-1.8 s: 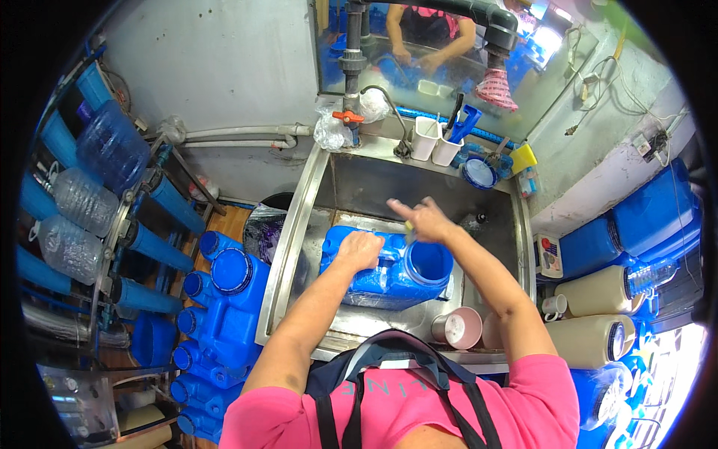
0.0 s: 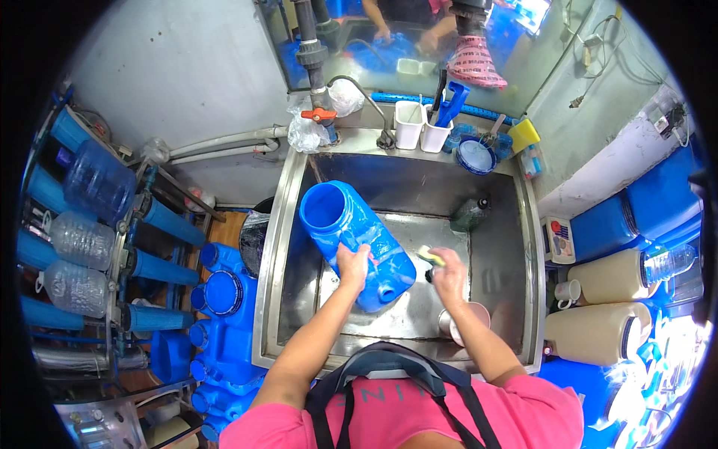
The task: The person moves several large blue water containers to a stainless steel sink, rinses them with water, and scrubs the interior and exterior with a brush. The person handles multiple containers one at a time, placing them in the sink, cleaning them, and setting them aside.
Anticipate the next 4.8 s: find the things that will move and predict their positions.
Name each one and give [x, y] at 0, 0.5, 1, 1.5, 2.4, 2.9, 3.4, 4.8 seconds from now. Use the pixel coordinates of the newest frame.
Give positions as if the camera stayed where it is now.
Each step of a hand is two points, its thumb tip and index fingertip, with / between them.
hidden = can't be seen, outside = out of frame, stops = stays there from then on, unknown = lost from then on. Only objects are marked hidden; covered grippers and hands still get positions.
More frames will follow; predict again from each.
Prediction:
large blue water container: [357, 245] [363, 266] [365, 258] [365, 257] [362, 262] [375, 259] [371, 270] [378, 245]
yellow-green sponge: [431, 257] [340, 207] [388, 292] [404, 224] [427, 286] [404, 208] [450, 229] [435, 201]
left hand: [366, 246]/[361, 239] [322, 275]/[320, 272] [313, 261]/[305, 258] [313, 260]/[309, 237] [317, 256]/[314, 251] [336, 290]/[335, 285] [321, 304]/[318, 304] [383, 251]/[376, 251]
right hand: [424, 271]/[420, 259] [340, 226]/[333, 214] [375, 295]/[381, 279] [388, 232]/[387, 224] [403, 288]/[407, 275] [392, 216]/[386, 210] [432, 230]/[427, 223] [429, 211]/[431, 198]

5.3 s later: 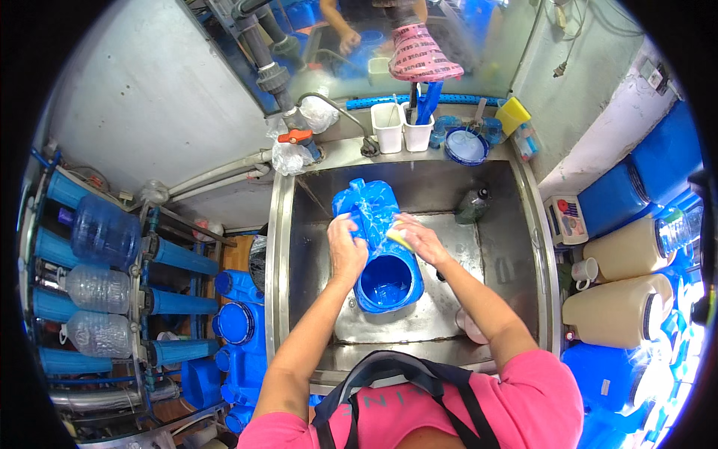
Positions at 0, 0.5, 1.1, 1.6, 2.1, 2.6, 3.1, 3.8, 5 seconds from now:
large blue water container: [377, 245] [378, 268] [369, 281] [378, 274] [387, 276] [387, 274] [387, 260] [372, 263] [390, 273]
yellow-green sponge: [398, 238] [361, 203] [391, 308] [366, 232] [366, 241] [321, 261] [349, 262] [356, 272] [385, 285]
left hand: [362, 238]/[357, 228] [362, 268]/[359, 261] [325, 295]/[320, 288] [337, 294]/[331, 288] [343, 314]/[337, 294] [343, 299]/[342, 284] [350, 282]/[350, 272] [335, 298]/[332, 295] [380, 228]/[372, 219]
right hand: [403, 238]/[396, 233] [378, 212]/[370, 197] [393, 321]/[386, 311] [368, 251]/[363, 238] [383, 246]/[377, 237] [330, 256]/[314, 241] [340, 300]/[331, 287] [366, 282]/[357, 270] [396, 300]/[379, 294]

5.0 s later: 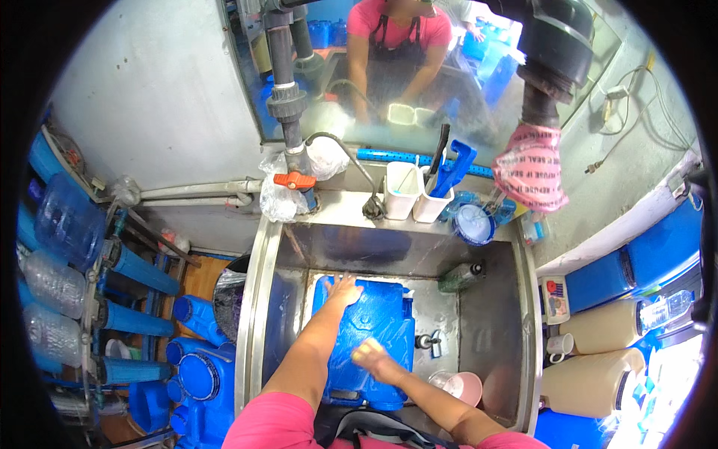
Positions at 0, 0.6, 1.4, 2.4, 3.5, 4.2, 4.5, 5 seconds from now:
large blue water container: [366, 337] [372, 345] [387, 391] [388, 389] [345, 365] [346, 363] stops
yellow-green sponge: [361, 350] [366, 331] [438, 337] hidden [428, 328] [424, 306] [414, 315] [404, 318]
left hand: [362, 289]/[353, 277] [357, 293]/[351, 291] [385, 401]/[366, 368] [408, 413]/[416, 391] [392, 345]/[380, 321] [379, 330]/[379, 319] [379, 329]/[378, 318] [379, 323]/[378, 312]
right hand: [371, 366]/[354, 359] [368, 353]/[353, 343] [419, 347]/[413, 335] [400, 323]/[405, 319] [428, 315]/[426, 309] [435, 320]/[428, 308] [420, 325]/[417, 316] [409, 330]/[407, 325]

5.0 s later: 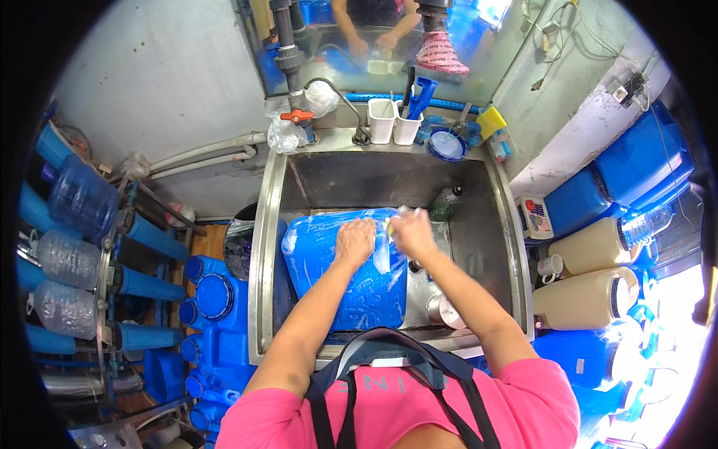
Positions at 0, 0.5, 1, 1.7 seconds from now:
yellow-green sponge: [395, 224] [401, 264] [395, 259] [406, 240]
right hand: [400, 235]/[399, 231] [413, 254]/[414, 251] [396, 262]/[398, 257] [415, 236]/[409, 231]

